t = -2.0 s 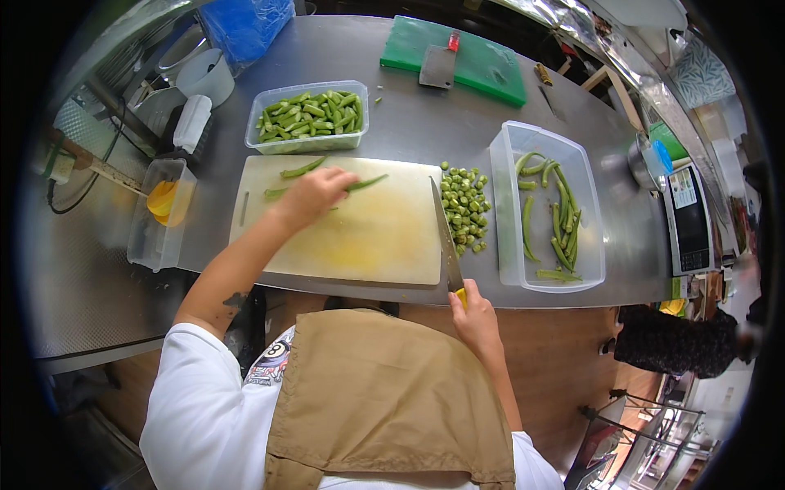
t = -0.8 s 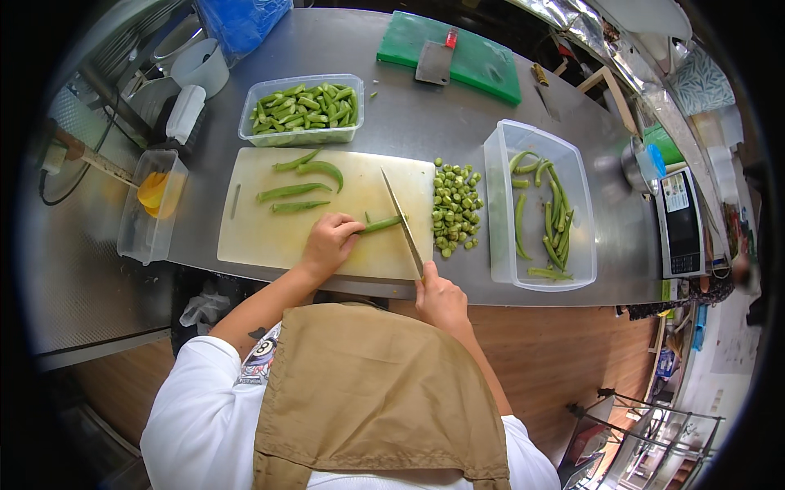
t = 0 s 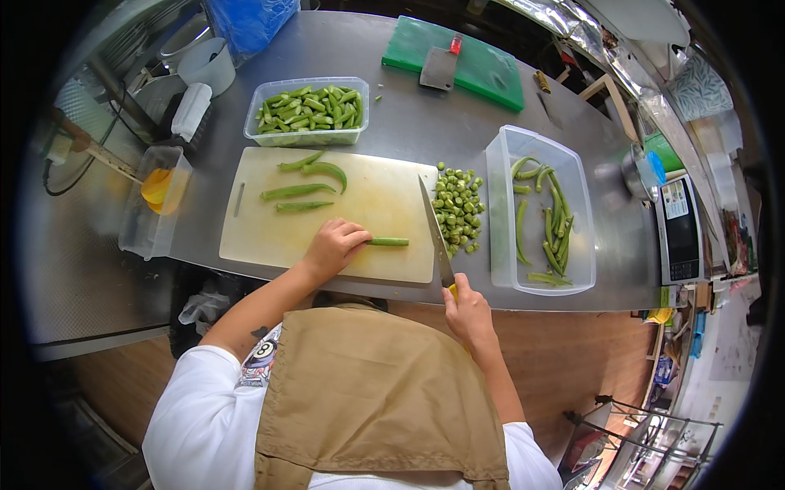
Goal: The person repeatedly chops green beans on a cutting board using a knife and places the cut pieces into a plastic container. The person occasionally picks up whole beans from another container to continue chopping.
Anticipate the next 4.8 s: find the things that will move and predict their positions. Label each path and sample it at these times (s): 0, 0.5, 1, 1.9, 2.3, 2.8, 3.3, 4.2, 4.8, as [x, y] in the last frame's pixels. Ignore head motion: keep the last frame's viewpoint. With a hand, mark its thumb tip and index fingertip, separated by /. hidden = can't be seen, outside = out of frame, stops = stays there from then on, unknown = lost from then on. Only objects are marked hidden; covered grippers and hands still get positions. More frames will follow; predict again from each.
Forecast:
yellow-handled knife: [437, 236] [400, 247] [393, 237] [424, 240] [430, 238] [419, 245] [409, 238] [399, 232] [398, 248]
curved green okra pod: [329, 170] [329, 170] [329, 170] [329, 170] [329, 170] [340, 168] [383, 202] [372, 215] [375, 227]
left hand: [363, 243]/[368, 235] [367, 239]/[373, 235] [369, 240]/[379, 231] [334, 99]/[337, 83] [377, 183]/[386, 178] [331, 169]/[340, 159] [376, 208]/[372, 201] [368, 223]/[363, 213] [362, 234]/[367, 225]
right hand: [445, 290]/[456, 285] [430, 301]/[436, 291] [421, 289]/[430, 279] [431, 298]/[440, 288] [435, 295]/[445, 288] [429, 300]/[439, 291] [420, 298]/[430, 287] [418, 294]/[424, 282] [442, 305]/[443, 294]

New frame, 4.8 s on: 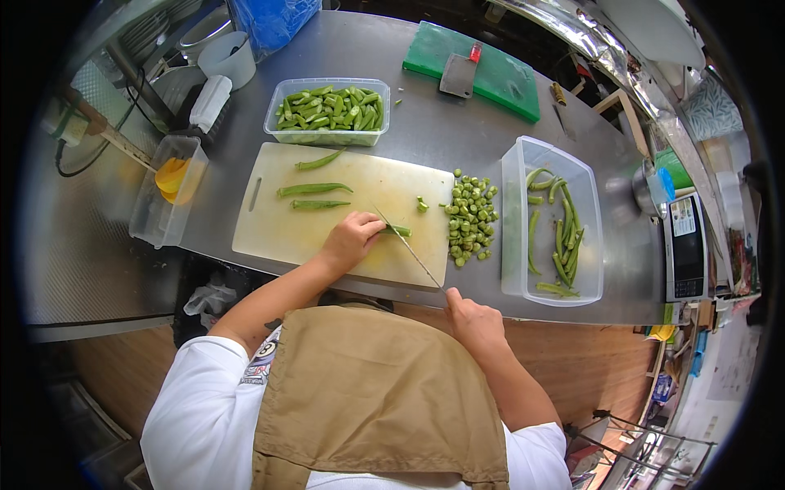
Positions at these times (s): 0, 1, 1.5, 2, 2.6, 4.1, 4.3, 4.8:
yellow-handled knife: [412, 251] [454, 247] [417, 249] [421, 255] [431, 241] [407, 234] [414, 236] [397, 241]
curved green okra pod: [390, 229] [409, 219] hidden hidden hidden hidden hidden hidden
short green okra pod: [316, 162] [316, 162] [316, 162] [316, 162] hidden [391, 226] stops
left hand: [376, 236]/[382, 227] [398, 219]/[408, 208] [332, 95]/[336, 76] [357, 154]/[359, 150] [343, 129]/[344, 120] [377, 235]/[381, 228] [367, 230]/[374, 223] [370, 230]/[378, 224]
right hand: [452, 310]/[454, 299] [455, 308]/[464, 299] [428, 309]/[439, 299] [429, 313]/[439, 305] [435, 295]/[446, 286] [422, 294]/[431, 282] [427, 291]/[437, 283] [422, 297]/[430, 288]

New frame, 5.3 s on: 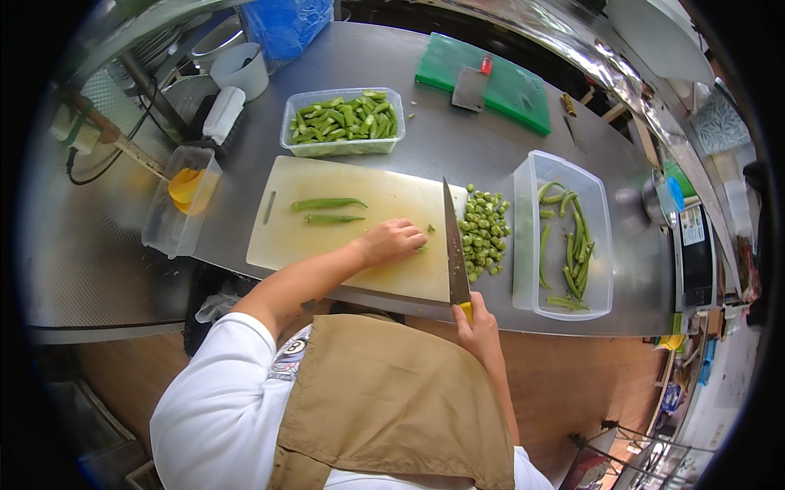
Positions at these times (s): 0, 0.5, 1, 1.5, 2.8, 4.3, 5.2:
yellow-handled knife: [455, 246] [421, 264] [449, 250] [455, 251] [412, 261] [461, 262] [467, 276]
long green okra pod: [326, 203] [343, 201] [409, 236] [403, 228] [396, 242] hidden hidden
left hand: [415, 252]/[421, 243] [336, 202]/[340, 187] [402, 242]/[408, 234] [400, 236]/[400, 222] [375, 240]/[383, 235] [397, 124]/[395, 116] [396, 119]/[393, 111]
right hand: [455, 308]/[464, 296] [432, 317]/[443, 307] [452, 311]/[464, 300] [455, 308]/[466, 298] [446, 317]/[452, 306] [459, 320]/[468, 312] [462, 330]/[472, 322]

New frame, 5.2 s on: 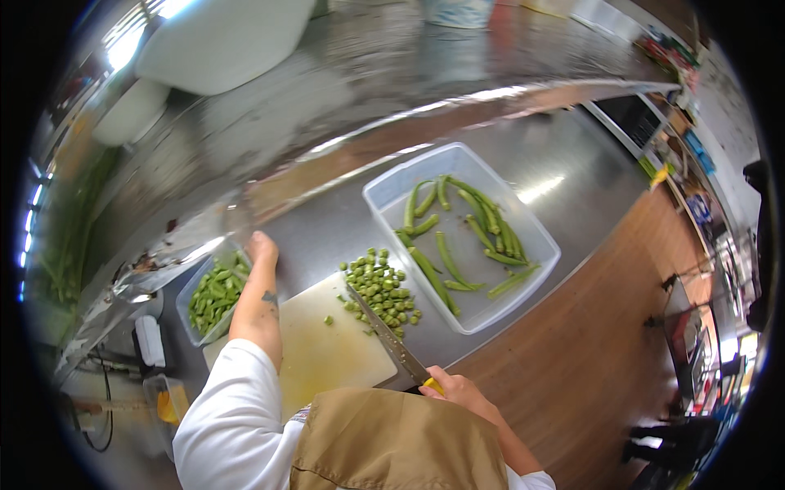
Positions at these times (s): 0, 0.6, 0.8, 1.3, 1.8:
yellow-handled knife: [392, 343] [415, 334] [369, 354] [350, 347] [347, 347]
slender green okra pod: [275, 365] [275, 365] [275, 365] [318, 347] [305, 348]
left hand: [265, 243]/[259, 238] [326, 255]/[325, 243] [274, 358]/[270, 345] [307, 365]/[306, 355] [301, 364]/[293, 352]
right hand: [422, 389]/[428, 374] [435, 389]/[442, 373] [410, 394]/[415, 379] [395, 383]/[396, 368] [383, 383]/[387, 369]

